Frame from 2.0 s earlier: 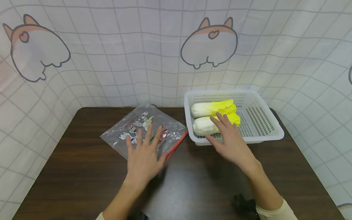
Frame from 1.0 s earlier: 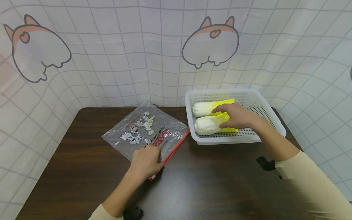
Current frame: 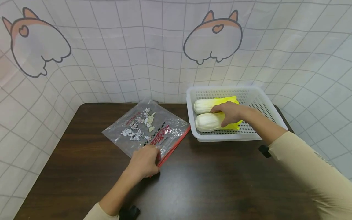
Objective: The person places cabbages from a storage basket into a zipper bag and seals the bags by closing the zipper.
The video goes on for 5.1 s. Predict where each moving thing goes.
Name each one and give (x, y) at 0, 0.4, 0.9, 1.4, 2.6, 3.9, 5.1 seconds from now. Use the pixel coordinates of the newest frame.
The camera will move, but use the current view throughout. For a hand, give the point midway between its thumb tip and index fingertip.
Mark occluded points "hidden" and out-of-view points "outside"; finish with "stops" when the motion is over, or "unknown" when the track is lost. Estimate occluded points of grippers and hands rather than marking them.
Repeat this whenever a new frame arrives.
clear plastic bag with red zipper: (147, 131) (147, 131) (146, 130) (144, 129) (144, 119) (143, 115) (125, 120)
yellow and white napa cabbage: (218, 122) (218, 122) (218, 123) (222, 121) (228, 111) (189, 127) (175, 133)
left hand: (159, 163) (156, 164) (149, 156) (142, 152) (133, 127) (134, 122) (151, 126)
right hand: (214, 119) (215, 119) (215, 120) (218, 119) (224, 110) (186, 125) (172, 129)

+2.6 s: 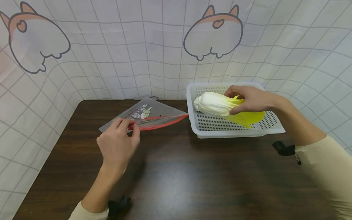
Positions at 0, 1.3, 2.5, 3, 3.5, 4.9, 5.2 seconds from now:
clear plastic bag with red zipper: (144, 116) (144, 111) (125, 116) (141, 112) (136, 113) (132, 112) (133, 110)
yellow and white napa cabbage: (228, 108) (190, 124) (175, 130) (167, 119) (167, 119) (156, 112) (154, 109)
left hand: (133, 123) (134, 118) (151, 123) (144, 122) (144, 121) (148, 126) (152, 128)
right hand: (224, 107) (186, 121) (172, 126) (169, 115) (167, 116) (162, 110) (160, 106)

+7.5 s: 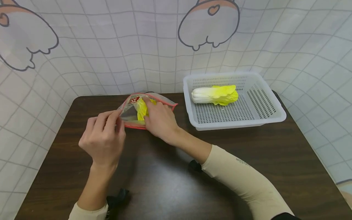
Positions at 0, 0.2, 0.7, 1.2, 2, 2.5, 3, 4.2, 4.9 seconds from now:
yellow and white napa cabbage: (143, 108) (143, 110) (144, 112) (147, 116) (144, 118) stops
left hand: (117, 112) (114, 111) (116, 109) (121, 109) (122, 108) (124, 108) (130, 109) stops
right hand: (146, 108) (145, 112) (146, 120) (160, 115) (200, 86) (213, 89) (211, 92) (211, 99) (211, 98)

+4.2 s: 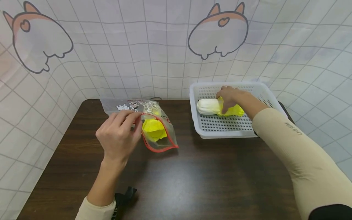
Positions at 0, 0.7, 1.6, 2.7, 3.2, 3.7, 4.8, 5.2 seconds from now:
clear plastic bag with red zipper: (145, 119) (144, 119) (142, 119) (141, 114) (139, 114) (138, 112) (133, 111) (134, 110)
yellow and white napa cabbage: (154, 125) (153, 125) (151, 125) (152, 121) (153, 113) (152, 111) hidden hidden
yellow and white napa cabbage: (220, 107) (221, 107) (211, 109) (174, 150) (166, 142) (158, 134) (147, 129) (147, 128)
left hand: (139, 113) (137, 113) (135, 113) (136, 115) (140, 116) (145, 118) (150, 119) (150, 120)
right hand: (218, 106) (217, 105) (209, 108) (174, 145) (168, 138) (162, 135) (157, 125) (157, 125)

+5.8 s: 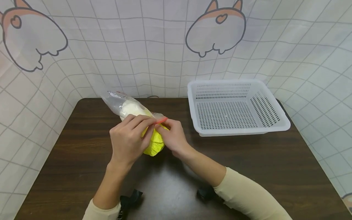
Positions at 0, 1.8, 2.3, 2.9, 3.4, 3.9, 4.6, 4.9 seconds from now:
clear plastic bag with red zipper: (132, 110) (127, 116) (135, 116) (133, 116) (134, 118) (137, 117) (147, 121) (147, 120)
yellow and white napa cabbage: hidden hidden hidden hidden (156, 122) (158, 113) (166, 111) (168, 114)
yellow and white napa cabbage: (144, 126) (134, 118) (134, 115) (133, 112) (138, 119) (134, 115) (141, 120) (143, 120)
left hand: (154, 120) (161, 126) (168, 132) (148, 120) (134, 116) (114, 108) (118, 121) (109, 114)

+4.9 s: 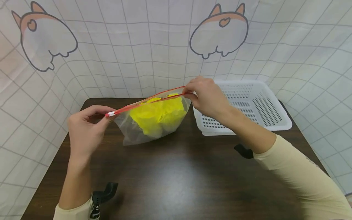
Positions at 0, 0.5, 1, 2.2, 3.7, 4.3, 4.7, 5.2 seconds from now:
clear plastic bag with red zipper: (153, 119) (158, 121) (159, 121) (158, 123) (154, 122) (147, 121) (147, 116) (147, 101)
yellow and white napa cabbage: (173, 113) (180, 117) (181, 121) (180, 126) (175, 122) (168, 119) (169, 113) (166, 97)
yellow and white napa cabbage: (149, 119) (157, 124) (158, 125) (155, 126) (149, 124) (142, 124) (145, 119) (143, 101)
left hand: (117, 113) (120, 107) (128, 103) (122, 104) (115, 104) (101, 106) (104, 98) (113, 96)
right hand: (184, 97) (188, 93) (165, 91) (145, 101) (163, 97) (185, 91) (184, 85) (185, 81)

